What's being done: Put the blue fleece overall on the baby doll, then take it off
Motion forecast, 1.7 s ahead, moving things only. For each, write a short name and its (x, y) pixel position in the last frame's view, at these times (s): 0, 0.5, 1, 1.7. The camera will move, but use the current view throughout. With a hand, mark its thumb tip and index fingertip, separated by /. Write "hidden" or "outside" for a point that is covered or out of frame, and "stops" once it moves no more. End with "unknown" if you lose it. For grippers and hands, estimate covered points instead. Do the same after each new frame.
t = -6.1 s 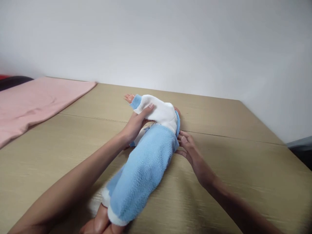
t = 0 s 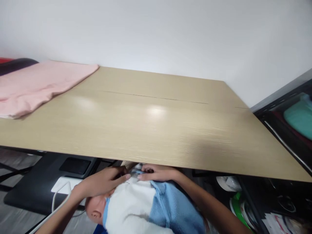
blue fleece overall: (175, 209) (174, 204) (175, 204) (167, 205)
left hand: (131, 175)/(131, 178) (131, 187)/(125, 187) (124, 190)/(118, 190) (127, 187)/(122, 188)

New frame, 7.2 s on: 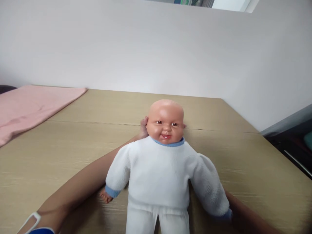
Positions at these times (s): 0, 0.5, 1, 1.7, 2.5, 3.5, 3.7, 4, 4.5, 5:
baby doll in white top: (159, 177) (156, 156) (155, 149) stops
left hand: (146, 114)/(170, 115) (144, 105)/(157, 106) (148, 105)/(160, 110) (151, 104)/(162, 110) stops

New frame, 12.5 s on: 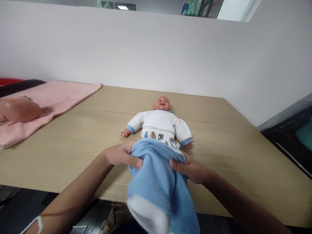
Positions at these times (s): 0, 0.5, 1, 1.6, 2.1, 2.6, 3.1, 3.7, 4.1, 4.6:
blue fleece overall: (160, 177) (163, 169) (158, 164) (154, 186) (155, 176) (154, 176) (153, 176) (157, 165) (160, 159) (163, 164)
right hand: (168, 166)/(153, 156) (174, 151)/(161, 151) (155, 179)/(148, 164) (154, 178)/(149, 173) (156, 169)/(153, 159) (155, 173)/(156, 169) (158, 177)/(153, 159) (160, 165)/(163, 161) (159, 158)/(159, 157) (169, 161)/(168, 154)

